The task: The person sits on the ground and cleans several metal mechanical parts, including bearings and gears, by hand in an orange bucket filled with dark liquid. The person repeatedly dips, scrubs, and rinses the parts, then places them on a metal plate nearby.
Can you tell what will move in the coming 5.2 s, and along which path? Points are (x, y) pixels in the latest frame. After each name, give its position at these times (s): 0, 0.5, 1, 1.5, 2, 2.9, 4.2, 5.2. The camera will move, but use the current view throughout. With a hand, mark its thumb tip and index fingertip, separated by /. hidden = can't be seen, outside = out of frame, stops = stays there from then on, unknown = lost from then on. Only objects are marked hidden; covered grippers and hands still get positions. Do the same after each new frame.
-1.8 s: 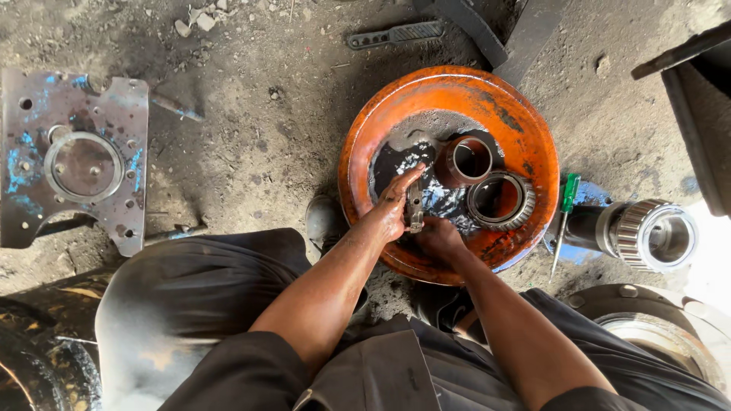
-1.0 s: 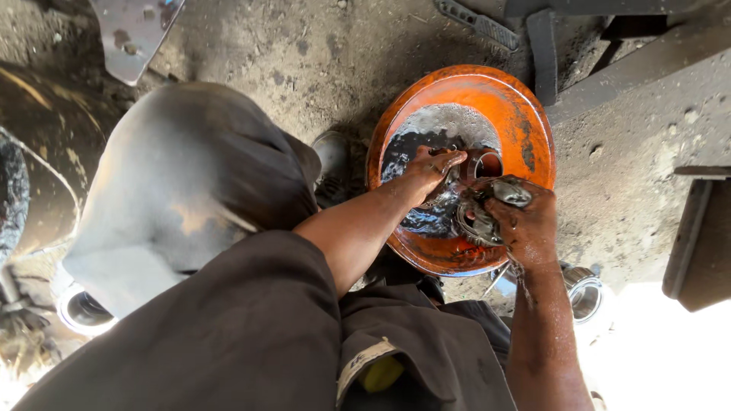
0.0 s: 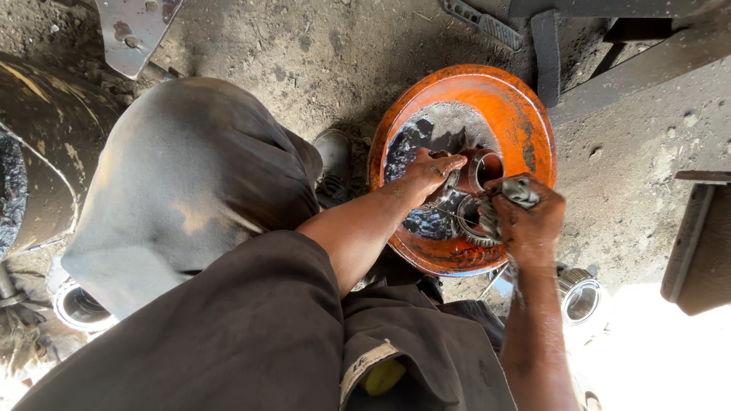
thick steel ring nut: (443, 186) (445, 187) (450, 197) (515, 188) (458, 175) hidden (153, 259) (169, 253)
wet grey rag: (507, 201) (457, 222) (476, 225) (510, 230) (464, 229) (493, 217) (516, 211) (525, 218)
tapered roller bearing: (83, 305) (83, 305) (83, 305) (83, 305) (83, 305) (83, 305) hidden (163, 264)
left hand: (465, 159)/(427, 152) (463, 165)/(455, 167) (488, 182)/(466, 175) (535, 143)/(549, 174) (500, 166)/(482, 151) unknown
right hand: (496, 194)/(496, 186) (436, 220)/(450, 206) (458, 218)/(459, 210) (495, 223)/(495, 223) (454, 225)/(456, 228) (482, 203)/(493, 196) (502, 208)/(517, 208) (504, 213)/(508, 212)

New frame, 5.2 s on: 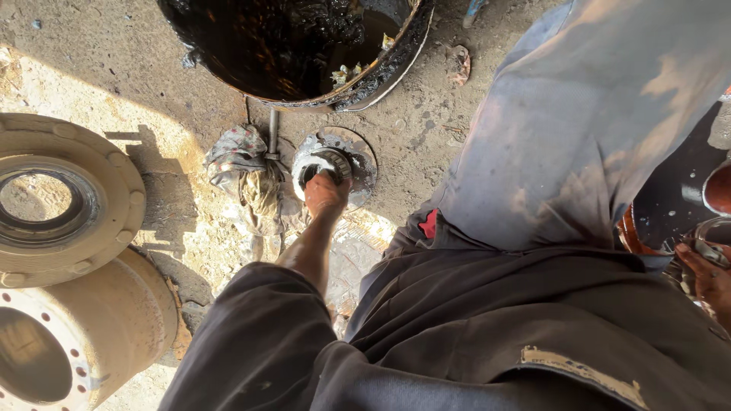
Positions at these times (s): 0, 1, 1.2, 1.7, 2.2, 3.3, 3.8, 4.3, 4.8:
thick steel ring nut: (323, 169) (279, 201) (276, 200) (312, 162) (326, 282) (326, 282) (326, 282) (326, 282) hidden
wet grey rag: (697, 263) (693, 257) (687, 250) (695, 255) (688, 266) hidden (696, 238) (641, 312) (604, 276)
tapered roller bearing: (319, 175) (303, 211) (301, 212) (301, 223) (306, 222) (282, 227) (342, 263) hidden (712, 243)
left hand: (351, 179)/(335, 184) (318, 230)/(304, 221) (320, 225)/(309, 222) (345, 186)/(338, 187) (335, 220)/(321, 220) (245, 208)/(258, 223) (280, 207)/(300, 265) unknown
right hand: (672, 250)/(673, 251) (660, 249)/(660, 248) (663, 245)/(663, 244) (667, 249)/(665, 246) (661, 253)/(657, 248) unknown

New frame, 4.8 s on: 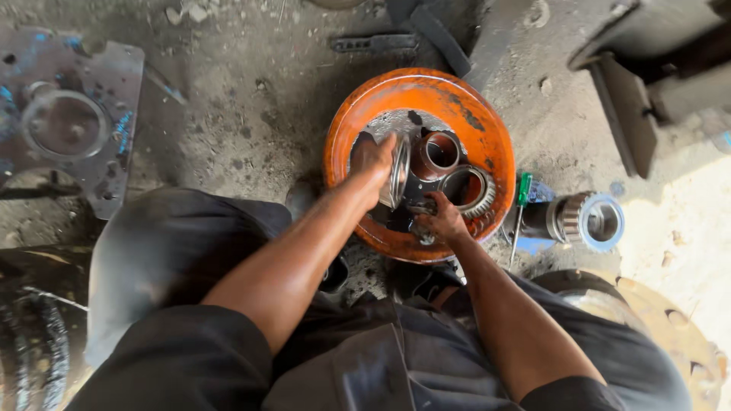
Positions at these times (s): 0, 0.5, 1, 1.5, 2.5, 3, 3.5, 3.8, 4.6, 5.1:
wet grey rag: (421, 217) (392, 200) (394, 186) (398, 163) (410, 167) (381, 182) (362, 192) (352, 197) (416, 178) (436, 147)
tapered roller bearing: (396, 170) (372, 192) (377, 192) (383, 193) (413, 192) (437, 170) (404, 147) (393, 146) (393, 161) (401, 153)
left hand: (392, 133)/(399, 157) (368, 168)/(375, 192) (370, 164)/(386, 186) (375, 163)/(389, 178) (408, 211)/(405, 197) (437, 198)/(427, 163) (415, 177)/(411, 160) (401, 153)/(396, 158) (398, 158)/(404, 162) (402, 155)/(407, 155)
right hand: (420, 218)/(430, 195) (395, 215)/(395, 195) (380, 212)/(384, 208) (391, 168)/(389, 158) (408, 158)/(407, 155) (423, 179)/(422, 183) (357, 200)/(357, 198) (364, 200)/(364, 183) (400, 184)/(408, 156) (430, 143)/(428, 125)

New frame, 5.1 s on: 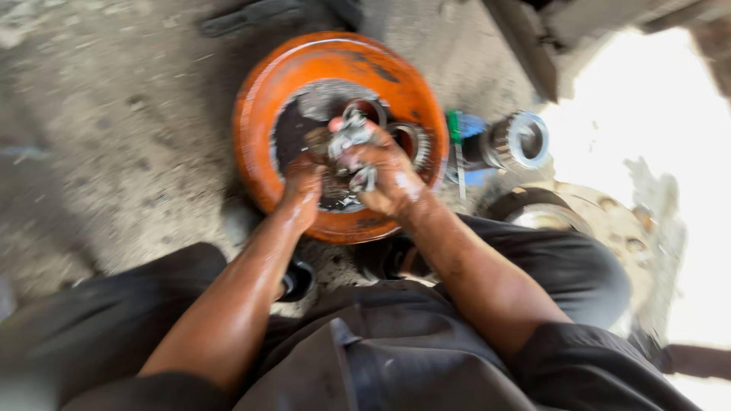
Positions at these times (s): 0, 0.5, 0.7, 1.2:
wet grey rag: (354, 151) (332, 175) (370, 167) (357, 211)
tapered roller bearing: (326, 154) (334, 173) (344, 166) (341, 179)
left hand: (327, 157)/(334, 152) (360, 189)/(350, 168) (357, 183)/(337, 178) (319, 154)/(333, 154)
right hand: (346, 148)/(337, 125) (319, 130)/(327, 160) (360, 140)/(363, 164) (377, 154)/(361, 161)

